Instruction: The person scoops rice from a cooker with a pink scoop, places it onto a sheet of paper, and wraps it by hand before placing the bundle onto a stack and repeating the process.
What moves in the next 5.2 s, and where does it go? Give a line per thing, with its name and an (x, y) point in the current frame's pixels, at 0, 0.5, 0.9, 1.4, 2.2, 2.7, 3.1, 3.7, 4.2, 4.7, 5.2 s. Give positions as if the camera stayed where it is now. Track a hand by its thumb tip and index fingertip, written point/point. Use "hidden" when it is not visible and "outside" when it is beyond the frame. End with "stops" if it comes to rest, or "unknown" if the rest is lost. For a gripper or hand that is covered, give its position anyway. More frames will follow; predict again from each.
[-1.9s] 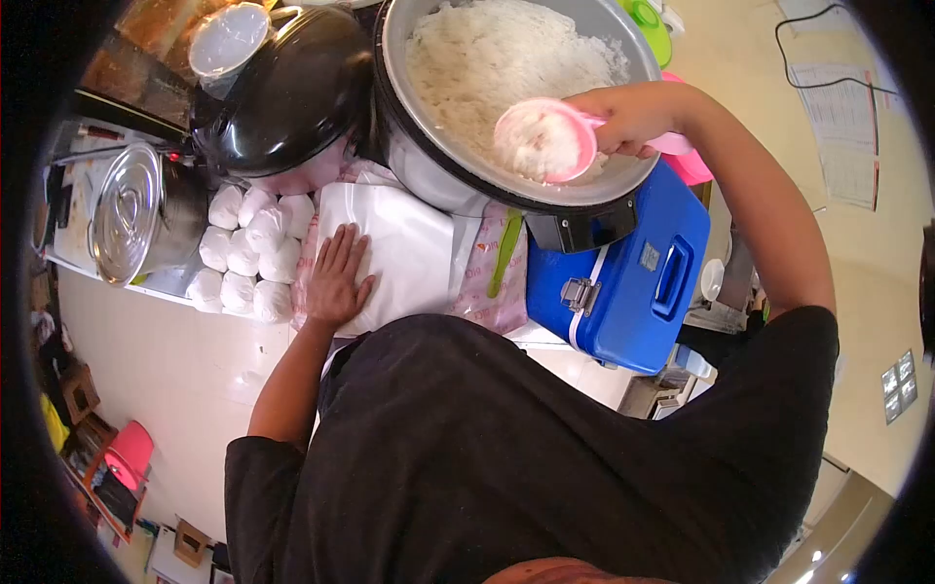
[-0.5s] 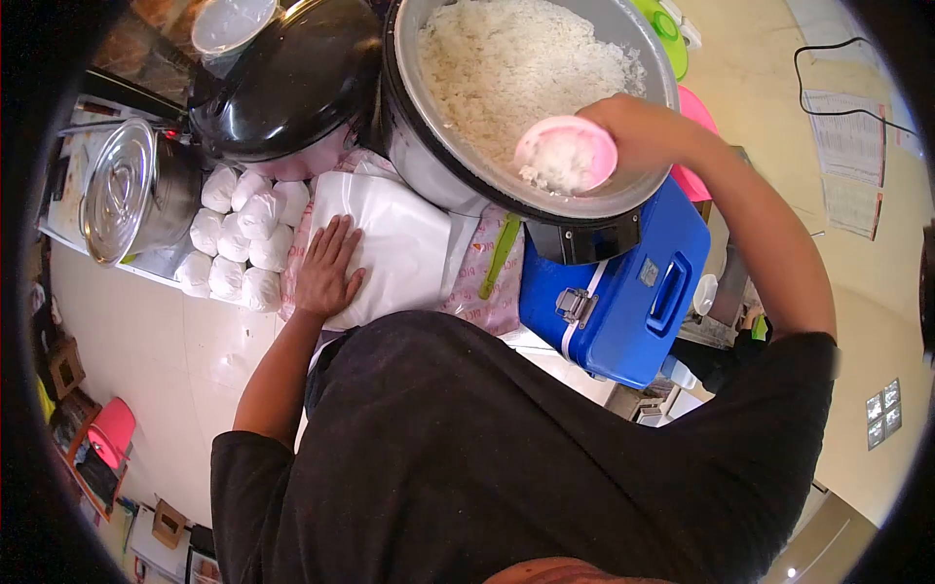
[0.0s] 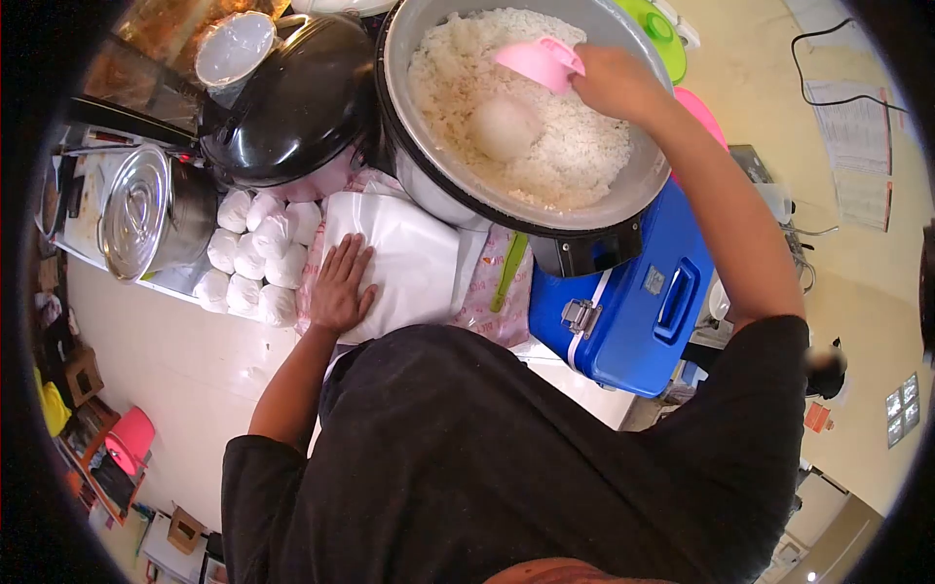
pink plastic rice scoop: (538, 63) (506, 160) (561, 169) (610, 213) (376, 277) (456, 273) (502, 263) stops
white paper rice wrap: (394, 260) (394, 260) (394, 260) (394, 260) (394, 260) (394, 260) (394, 260) (378, 262) (382, 271) (381, 305) (393, 289)
right hand: (572, 73)/(578, 62) (546, 159)/(556, 151) (602, 170)/(602, 161) (580, 314)/(585, 316) (369, 310)/(383, 273) (446, 310)/(487, 282) (414, 332)/(425, 298) (404, 324)/(409, 319) (421, 322)/(425, 311) (431, 370)/(434, 359) (440, 313)/(452, 328)

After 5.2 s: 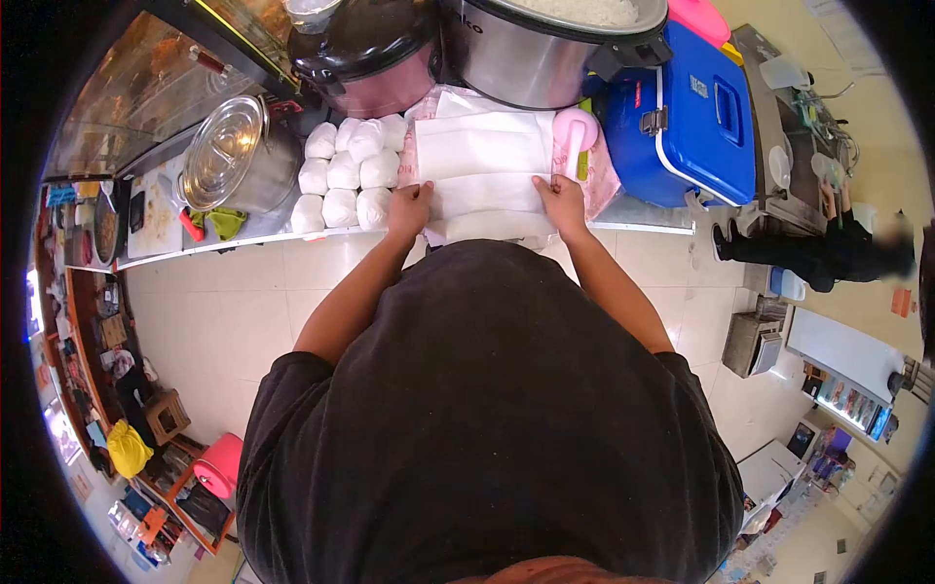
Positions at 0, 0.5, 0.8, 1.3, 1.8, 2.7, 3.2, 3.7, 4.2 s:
left hand: (430, 183)/(423, 203) (433, 187)/(424, 183) (470, 230)/(484, 194) (473, 224)/(483, 184) (472, 223)/(484, 184) (474, 200)/(492, 167) (466, 219)/(475, 189) (454, 196)/(453, 191) (468, 169)/(472, 159)
right hand: (533, 180)/(547, 197) (536, 192)/(546, 202) (527, 169)/(532, 151) (510, 143)/(519, 129) (526, 163)/(520, 143) (555, 180)/(547, 173) (507, 213)/(503, 194) (511, 195)/(516, 194) (504, 177)/(500, 156)

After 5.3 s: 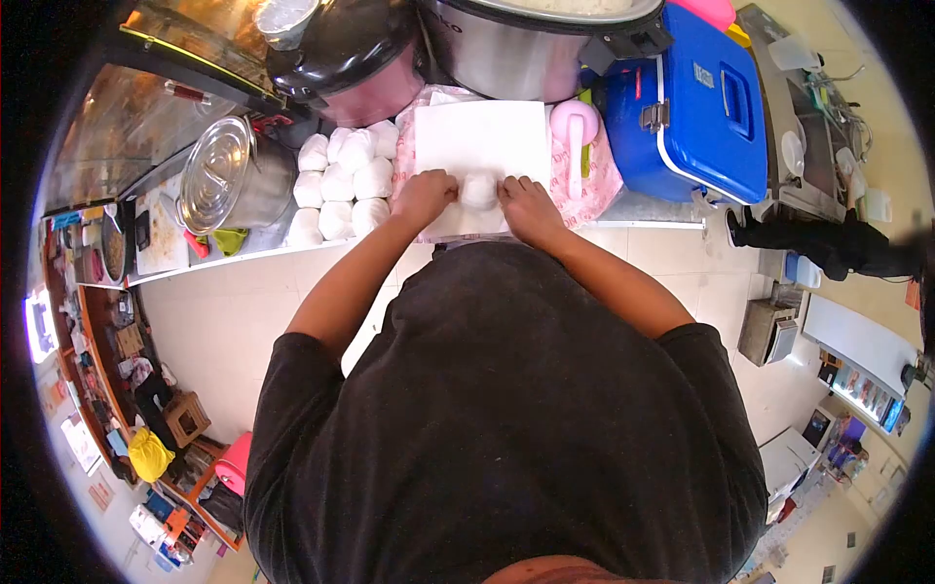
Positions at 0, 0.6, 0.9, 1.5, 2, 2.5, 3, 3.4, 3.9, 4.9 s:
pink plastic rice scoop: (574, 127) (574, 127) (574, 127) (574, 127) (565, 126) outside outside (553, 22) outside (575, 10)
white paper rice wrap: (479, 190) (460, 180) (420, 217) (331, 142) (327, 145) stops
left hand: (449, 203)/(452, 187) (452, 203)/(438, 145) (409, 237)/(415, 195) (328, 166)/(311, 130) (321, 165)/(306, 135) (484, 192)/(469, 160) stops
right hand: (509, 204)/(504, 190) (460, 177)/(451, 159) (410, 213)/(404, 202) (515, 185)/(541, 163) (567, 155)/(593, 121) outside outside (581, 9)/outside outside outside

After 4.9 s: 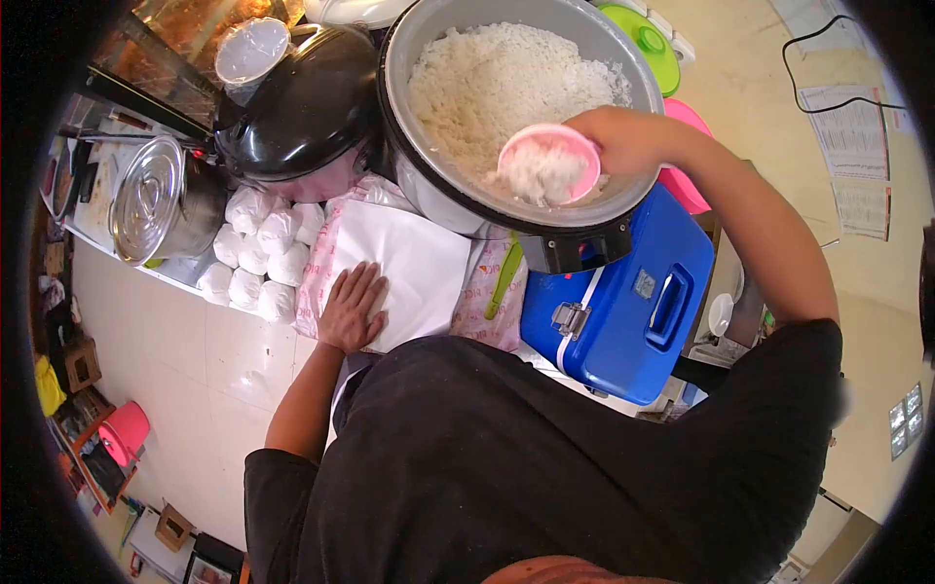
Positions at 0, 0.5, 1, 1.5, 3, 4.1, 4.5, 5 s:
pink plastic rice scoop: (549, 164) (507, 90) (525, 171) (612, 187) (478, 303) (483, 294) stops
white paper rice wrap: (399, 272) (399, 272) (399, 272) (399, 272) (399, 272) (388, 299) (394, 295) (395, 290)
right hand: (577, 162)/(563, 148) (537, 102)/(533, 84) (562, 175)/(551, 162) (598, 257)/(586, 229) (484, 327)/(513, 299) (436, 360)/(435, 351) (440, 324)/(454, 341) (443, 329)/(451, 338)

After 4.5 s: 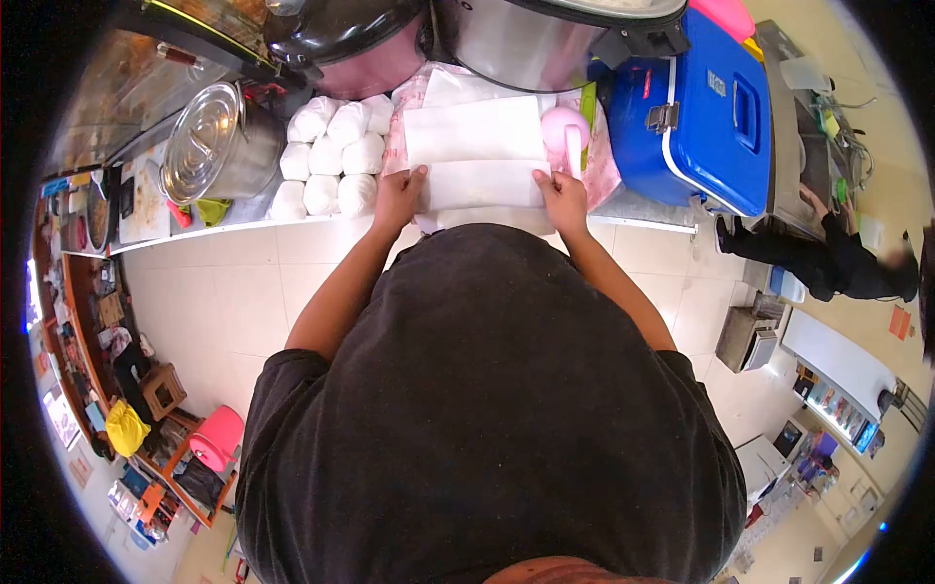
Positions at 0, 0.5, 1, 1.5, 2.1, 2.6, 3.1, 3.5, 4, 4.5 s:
left hand: (424, 168)/(419, 193) (426, 175)/(419, 180) (467, 218)/(481, 182) (475, 190)/(483, 133) (474, 190)/(480, 169) (421, 189)/(435, 153) (470, 169)/(480, 127) (467, 197)/(484, 161) (449, 217)/(465, 190) (446, 197)/(446, 189)
right hand: (534, 173)/(551, 194) (536, 185)/(546, 195) (515, 140)/(512, 113) (520, 188)/(522, 180) (538, 191)/(537, 182) (547, 197)/(540, 186) (545, 199)/(539, 185) (549, 196)/(544, 187) (493, 215)/(484, 188) (503, 200)/(505, 195)

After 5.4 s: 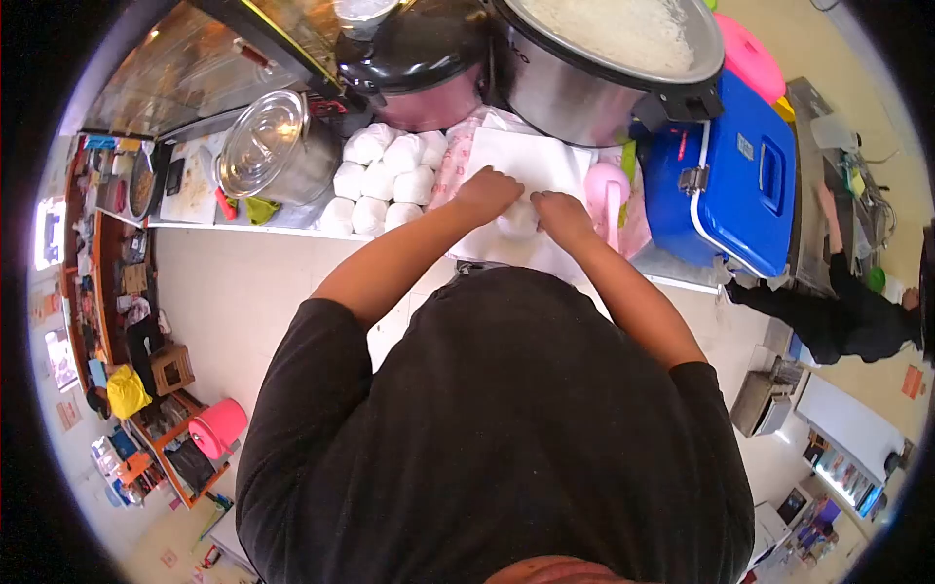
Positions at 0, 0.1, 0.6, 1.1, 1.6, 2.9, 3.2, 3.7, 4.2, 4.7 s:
white paper rice wrap: (517, 216) (517, 217) (514, 227) (514, 227) (491, 223) (352, 140) (353, 136) (354, 138) (358, 136) hidden
left hand: (504, 204)/(509, 196) (499, 207)/(504, 199) (484, 237)/(496, 219) (492, 225)/(502, 198) (483, 248)/(481, 184) (358, 156)/(348, 125) (357, 136)/(350, 121) (360, 134)/(347, 126) (371, 140)/(353, 118) (385, 159)/(375, 116)
right hand: (542, 220)/(540, 210) (543, 223)/(543, 215) (539, 247)/(537, 225) (538, 252)/(538, 225) (496, 218)/(488, 201) (478, 243)/(474, 236) (469, 235)/(465, 229) (400, 152)/(437, 136) (409, 149)/(443, 130) (527, 211)/(548, 194)

